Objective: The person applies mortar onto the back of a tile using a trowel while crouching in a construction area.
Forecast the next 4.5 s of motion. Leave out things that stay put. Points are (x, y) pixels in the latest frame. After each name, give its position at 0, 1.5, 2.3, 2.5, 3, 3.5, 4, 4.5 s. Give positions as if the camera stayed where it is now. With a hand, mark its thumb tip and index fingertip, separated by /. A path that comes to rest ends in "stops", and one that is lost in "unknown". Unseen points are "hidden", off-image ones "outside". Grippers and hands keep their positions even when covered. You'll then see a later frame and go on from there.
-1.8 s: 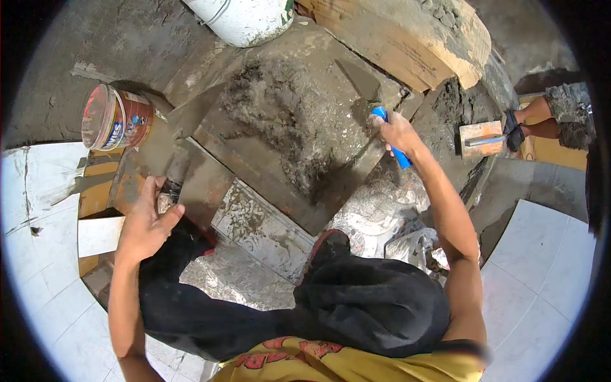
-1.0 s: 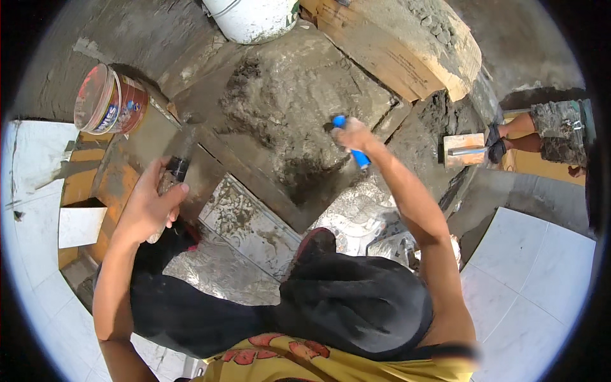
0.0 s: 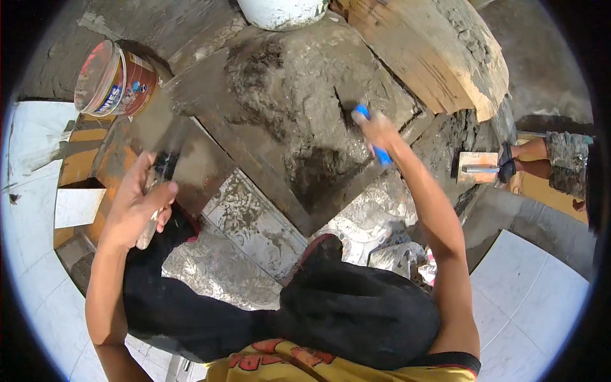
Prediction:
blue-handled trowel: (357, 109) (346, 108) (339, 138) (334, 125) (367, 122) (362, 167) (383, 160) (345, 120)
trowel with black-taped wooden handle: (171, 153) (169, 144) (172, 145) (170, 147) (160, 145) (168, 148) (167, 148) (216, 158)
left hand: (177, 182)/(168, 166) (169, 185)/(163, 163) (174, 179)/(168, 161) (176, 182)/(169, 160) (164, 178)/(156, 156) (169, 181)/(159, 157) (169, 180)/(159, 157) (214, 184)/(198, 157)
right hand: (354, 114)/(366, 130) (344, 114)/(358, 116) (334, 149)/(346, 146) (331, 133)/(347, 130) (371, 132)/(380, 128) (372, 175)/(382, 160) (380, 166)/(398, 160) (342, 125)/(345, 139)

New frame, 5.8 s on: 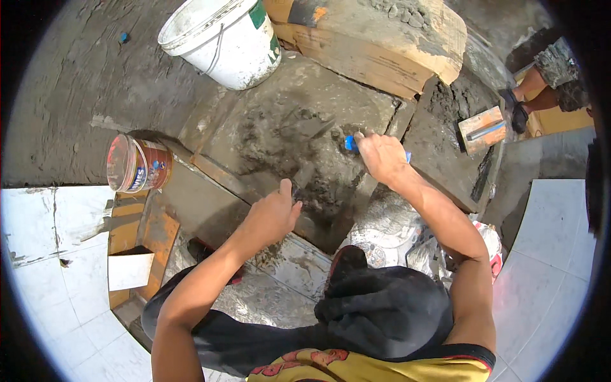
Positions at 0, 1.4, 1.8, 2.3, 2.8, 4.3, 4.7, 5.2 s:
blue-handled trowel: (347, 141) (369, 153) (353, 150) (352, 153) (339, 148) (334, 167) (335, 165) (345, 171)
trowel with black-taped wooden handle: (299, 181) (193, 201) (197, 198) (195, 197) (188, 192) (192, 197) (191, 195) (187, 192)
left hand: (299, 202)/(284, 190) (196, 218)/(183, 198) (200, 217)/(188, 201) (198, 217)/(185, 201) (192, 210)/(182, 194) (196, 217)/(185, 200) (193, 217)/(183, 202) (191, 212)/(182, 197)
right hand: (368, 147)/(366, 140) (368, 167)/(383, 158) (355, 157)/(370, 149) (354, 160)/(368, 152) (337, 151)/(356, 146) (328, 170)/(340, 175) (329, 171)/(341, 176) (334, 170)/(344, 166)

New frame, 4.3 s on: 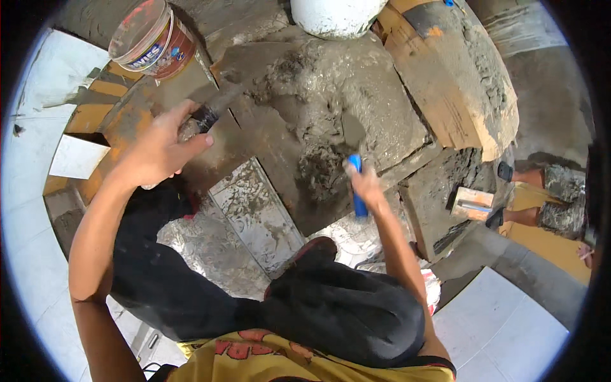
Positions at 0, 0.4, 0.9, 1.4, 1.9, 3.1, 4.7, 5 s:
blue-handled trowel: (354, 158) (355, 156) (361, 167) (355, 158) (341, 134) (368, 178) (392, 184) (378, 161)
trowel with black-taped wooden handle: (216, 108) (214, 105) (214, 100) (217, 99) (223, 97) (204, 104) (212, 116) (229, 107)
left hand: (211, 136)/(200, 107) (205, 135)/(195, 107) (210, 128)/(199, 101) (211, 127)/(201, 99) (217, 126)/(208, 99) (200, 129)/(189, 102) (205, 143)/(195, 110) (224, 133)/(213, 102)
right hand: (350, 157)/(353, 166) (349, 159)/(353, 168) (354, 161)/(360, 161) (346, 164)/(356, 161) (337, 141)/(349, 149) (360, 185)/(374, 188) (395, 193)/(409, 182) (375, 167)/(392, 165)

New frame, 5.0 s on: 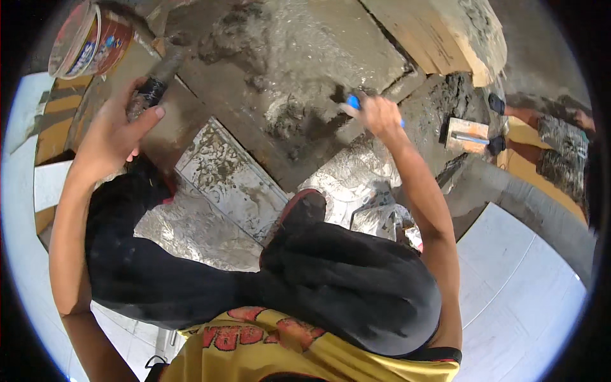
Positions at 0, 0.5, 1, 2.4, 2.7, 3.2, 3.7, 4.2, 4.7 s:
blue-handled trowel: (348, 99) (341, 68) (355, 58) (365, 100) (337, 80) (315, 148) (333, 120) (333, 127) (372, 112)
trowel with black-taped wooden handle: (160, 78) (191, 90) (259, 84) (235, 67) (225, 73) (171, 66) (158, 104) (157, 119) (148, 120)
left hand: (159, 106)/(147, 80) (187, 114)/(175, 87) (259, 110)/(247, 75) (235, 89)/(228, 67) (209, 91)/(225, 55) (177, 94)/(168, 76) (157, 123)/(158, 119) (166, 129)/(162, 143) unknown
right hand: (345, 106)/(365, 102) (340, 73)/(362, 78) (378, 70)/(379, 65) (362, 122)/(362, 131) (349, 104)/(362, 94) (313, 159)/(324, 159) (334, 131)/(348, 126) (328, 136)/(342, 129) (395, 144)/(399, 121)

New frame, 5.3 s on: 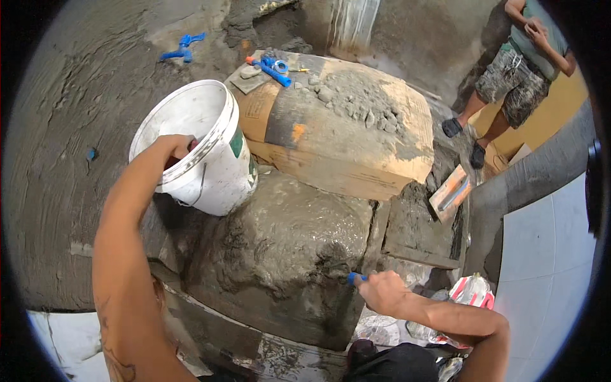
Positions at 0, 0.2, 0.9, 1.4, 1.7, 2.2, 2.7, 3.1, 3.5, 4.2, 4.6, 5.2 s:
blue-handled trowel: (348, 276) (355, 279) (353, 281) (360, 267) (368, 270) (375, 277) (364, 287) (333, 266) (344, 268) (326, 264) (323, 264) (320, 272)
trowel with black-taped wooden handle: (215, 345) (215, 345) (215, 345) (215, 345) (215, 345) (215, 345) (215, 345) (215, 345) (215, 345) (211, 341) (214, 335) (215, 331)
pink plastic water scoop: (186, 151) (205, 140) (187, 120) (148, 217) (269, 299) (288, 293) (296, 281) (257, 245) hidden hidden hidden hidden
left hand: (195, 154)/(196, 150) (202, 135)/(203, 134) (159, 126)/(161, 124) (104, 202)/(108, 195) (243, 313)/(234, 288) (276, 301)/(257, 290) (293, 301)/(278, 289) (259, 260)/(225, 261) (146, 111)/(167, 118) (229, 350)/(219, 345) (228, 357)/(221, 342) (231, 357)/(220, 336)
right hand: (368, 289)/(367, 282) (372, 294)/(372, 287) (369, 292)/(371, 289) (385, 263)/(385, 257) (387, 276)/(384, 265) (381, 289)/(386, 277) (372, 298)/(375, 285) (333, 272)/(340, 269) (349, 277)/(353, 270) (326, 276)/(336, 269) (319, 271)/(333, 267) (315, 277)/(325, 275)

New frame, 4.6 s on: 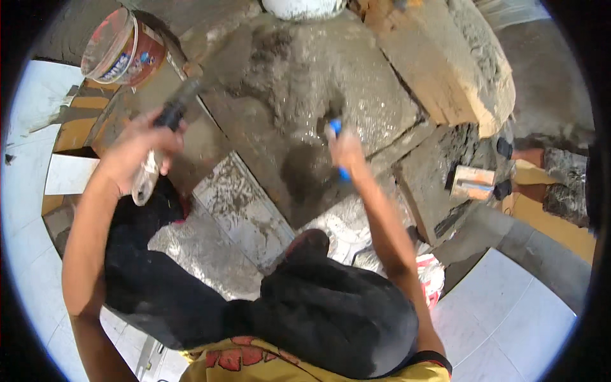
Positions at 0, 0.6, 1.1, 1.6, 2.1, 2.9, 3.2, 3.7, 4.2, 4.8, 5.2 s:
blue-handled trowel: (334, 124) (326, 130) (319, 106) (311, 120) (303, 159) (353, 161) (354, 145) (372, 159) (365, 149) (387, 114) (394, 116)
trowel with black-taped wooden handle: (181, 102) (188, 95) (196, 97) (190, 92) (200, 91) (171, 104) (173, 93) (183, 105) (192, 88) (295, 121) (294, 107)
left hand: (177, 138)/(182, 122) (181, 138)/(186, 111) (188, 133)/(192, 112) (183, 129)/(183, 108) (192, 133)/(196, 107) (162, 141)/(167, 117) (165, 138)/(172, 109) (177, 148)/(177, 116) (187, 132)/(193, 106) (295, 140)/(282, 117) (294, 130)/(283, 117)
right hand: (327, 127)/(339, 136) (319, 130)/(327, 138) (311, 112)/(325, 117) (302, 123)/(311, 135) (293, 159)/(296, 168) (343, 154)/(351, 153) (348, 149)/(368, 146) (366, 159)/(383, 157) (362, 151)/(377, 148) (409, 126)/(408, 118) (416, 131)/(416, 128)

